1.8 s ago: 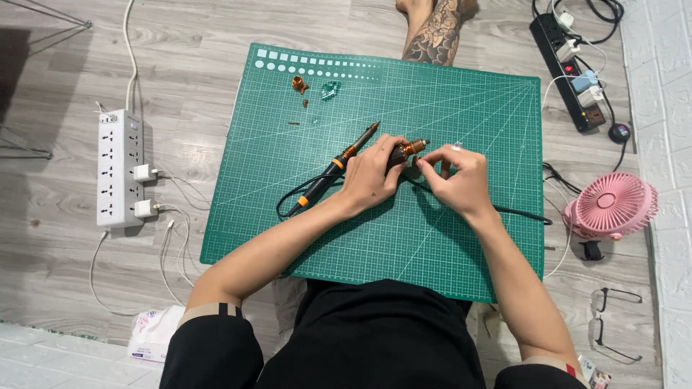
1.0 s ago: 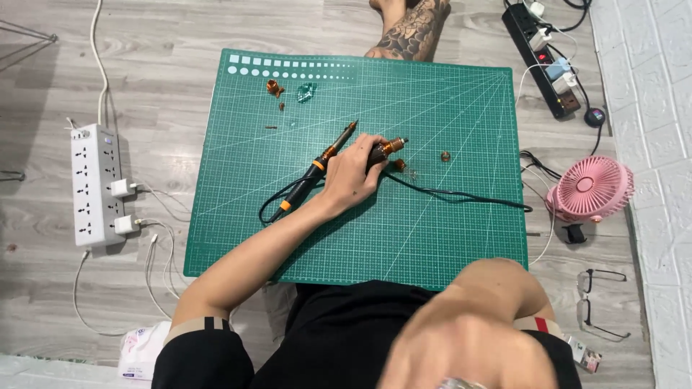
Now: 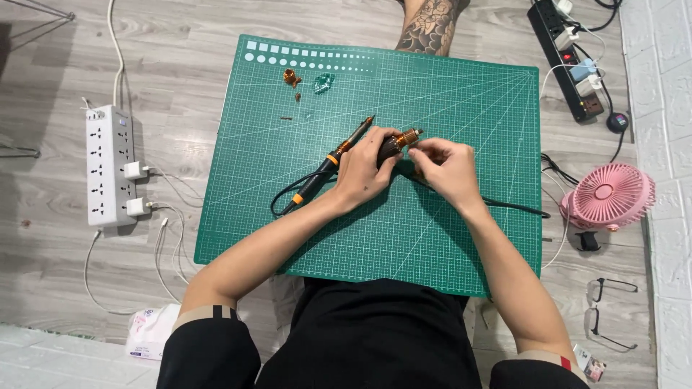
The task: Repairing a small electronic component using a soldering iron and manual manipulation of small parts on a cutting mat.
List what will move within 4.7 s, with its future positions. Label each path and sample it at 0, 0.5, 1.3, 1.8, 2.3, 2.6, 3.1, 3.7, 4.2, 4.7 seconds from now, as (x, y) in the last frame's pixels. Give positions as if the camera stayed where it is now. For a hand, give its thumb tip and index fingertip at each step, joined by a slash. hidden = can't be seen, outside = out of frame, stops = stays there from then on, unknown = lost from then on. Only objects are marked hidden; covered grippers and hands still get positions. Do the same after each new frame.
black rotary tool with copper collar: (394, 144) (398, 161) (399, 148) (415, 168) (415, 166) (419, 171) (419, 169) (419, 179) (419, 177) (414, 168)
tiny copper-colored component: (429, 158) (414, 157) (410, 160) (422, 153) (434, 147) (436, 145) stops
left hand: (399, 155)/(399, 134) (403, 168)/(412, 145) (403, 155)/(407, 137) (411, 168)/(421, 153) (416, 166)/(421, 157) (417, 168)/(423, 160) (415, 166)/(422, 159) (417, 173)/(426, 168) (417, 172)/(426, 168) (415, 168)/(422, 160)
right hand: (414, 154)/(413, 148) (421, 145)/(424, 155) (416, 164)/(412, 164) (428, 150)/(429, 145) (431, 157)/(428, 145) (435, 156)/(433, 141) (440, 152)/(439, 139) (434, 154)/(438, 141) (439, 155)/(441, 142) (444, 151)/(446, 142)

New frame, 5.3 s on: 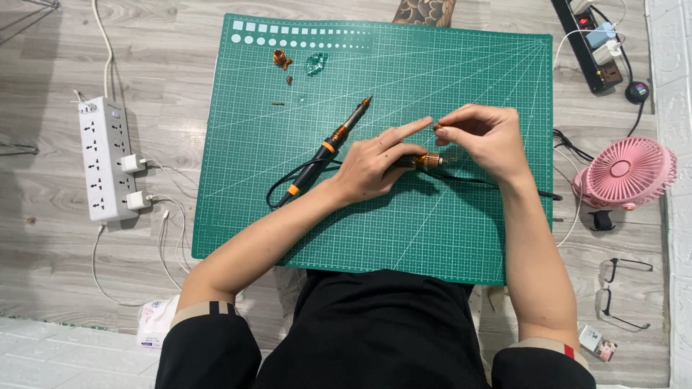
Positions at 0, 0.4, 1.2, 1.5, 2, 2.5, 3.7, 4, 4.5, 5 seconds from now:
black rotary tool with copper collar: (413, 161) (414, 164) (415, 160) (416, 158) (415, 155) (419, 163) (395, 135) (400, 140) (413, 156) (397, 130)
tiny copper-colored component: (437, 128) (432, 134) (433, 129) (434, 134) (438, 129) (454, 110) hidden hidden hidden hidden
left hand: (415, 157)/(425, 149) (417, 162)/(424, 153) (414, 161)/(422, 151) (412, 156)/(420, 149) (406, 151)/(420, 148) (414, 157)/(425, 156) (403, 140)/(405, 121) (401, 147)/(407, 128) (413, 154)/(424, 141) (400, 136)/(403, 119)
right hand: (440, 134)/(442, 124) (435, 138)/(437, 129) (434, 133)/(436, 125) (436, 134)/(437, 127) (444, 126)/(440, 123) (463, 109)/(459, 100) (415, 144)/(412, 150) (416, 148)/(418, 152) (425, 138)/(427, 136) (416, 153)/(409, 155)

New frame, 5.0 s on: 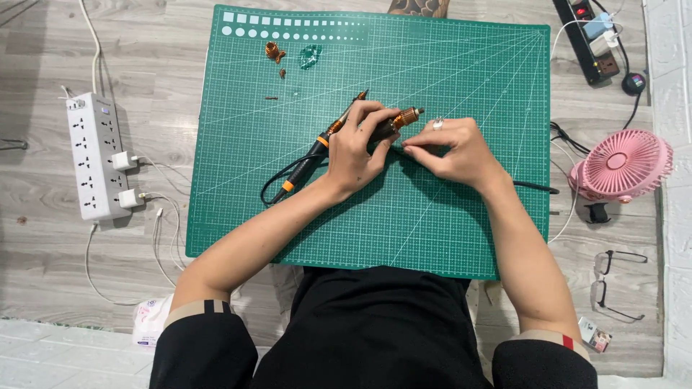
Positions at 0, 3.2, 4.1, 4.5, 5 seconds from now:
black rotary tool with copper collar: (393, 123) (399, 152) (404, 155) (408, 154) (409, 147)
left hand: (395, 129)/(399, 111) (395, 162)/(409, 146) (405, 160)/(410, 151) (411, 158)/(420, 154) (410, 147)/(419, 145)
right hand: (412, 146)/(405, 149) (312, 355)/(337, 361) (421, 140)/(419, 131) (424, 147)/(419, 137) (429, 135)/(426, 128)

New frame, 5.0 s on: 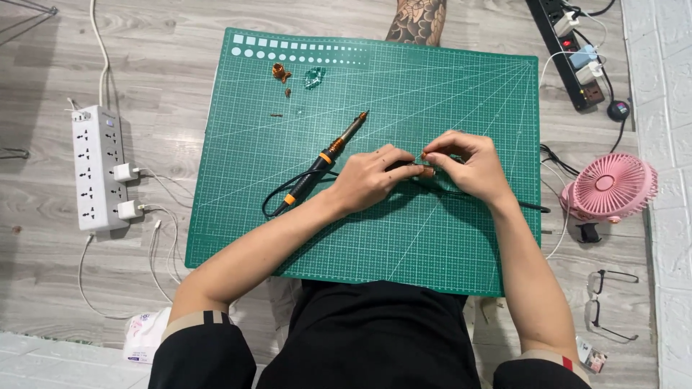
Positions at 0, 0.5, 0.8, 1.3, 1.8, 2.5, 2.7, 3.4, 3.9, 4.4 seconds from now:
black rotary tool with copper collar: (411, 170) (412, 169) (406, 169) (395, 166) (396, 167) (393, 158) stops
tiny copper-colored component: (424, 157) (428, 154) (425, 150) (417, 156) (416, 155) (412, 162) (411, 166) (407, 170) (419, 166) (414, 174)
left hand: (411, 170)/(420, 168) (412, 176)/(416, 164) (416, 178)/(419, 162) (406, 163)/(409, 152) (407, 165)/(410, 155) (401, 157)/(402, 149) (399, 155)/(401, 147) stops
right hand: (429, 158)/(426, 152) (430, 151)/(431, 146) (428, 147)/(428, 145) (421, 157)/(423, 150) (409, 160)/(413, 145) (415, 164)/(412, 158) (415, 169)/(412, 165) (414, 176)/(415, 172) (419, 171)/(420, 165) (418, 177)/(416, 170)

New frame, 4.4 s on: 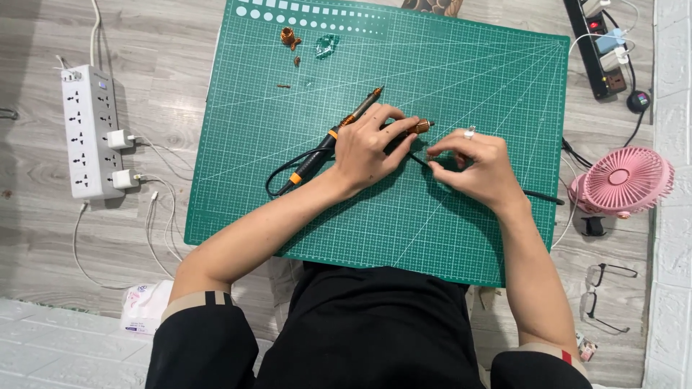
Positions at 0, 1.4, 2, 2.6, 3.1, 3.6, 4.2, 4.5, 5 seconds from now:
black rotary tool with copper collar: (405, 133) (409, 133) (394, 121) (392, 120) (383, 111) stops
tiny copper-colored component: (430, 156) (440, 129) (438, 135) (454, 128) (456, 141) (456, 134) (445, 146) (459, 127) (483, 114)
left hand: (413, 132)/(415, 123) (416, 135)/(417, 122) (407, 120)/(403, 110) (406, 118)/(401, 105) (396, 108)/(391, 96) stops
right hand: (433, 159)/(432, 152) (442, 133)/(449, 123) (441, 142)/(444, 128) (456, 130)/(458, 118) (455, 147)/(455, 133) (464, 142)/(456, 118) (441, 153)/(446, 139) (454, 133)/(463, 120) (485, 118)/(493, 100)

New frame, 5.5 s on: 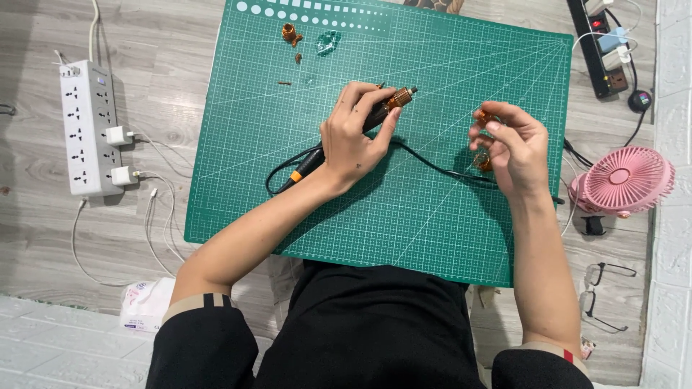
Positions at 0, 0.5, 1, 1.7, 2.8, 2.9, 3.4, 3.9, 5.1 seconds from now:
black rotary tool with copper collar: (385, 107) (389, 110) (388, 109) (388, 110) (384, 108) (386, 112) (383, 107) (370, 96) (340, 80)
left hand: (399, 104)/(394, 92) (402, 108)/(397, 95) (401, 108)/(397, 95) (402, 109)/(397, 95) (398, 106)/(392, 96) (399, 110)/(393, 100) (395, 107)/(391, 96) (382, 94)/(378, 75) (357, 76)/(348, 59)
right hand: (489, 123)/(488, 105) (496, 116)/(501, 99) (484, 119)/(482, 110) (498, 110)/(496, 105) (485, 164)/(495, 166) (486, 167)/(496, 169) (436, 205)/(431, 211) (437, 171)/(430, 152) (472, 180)/(471, 183)

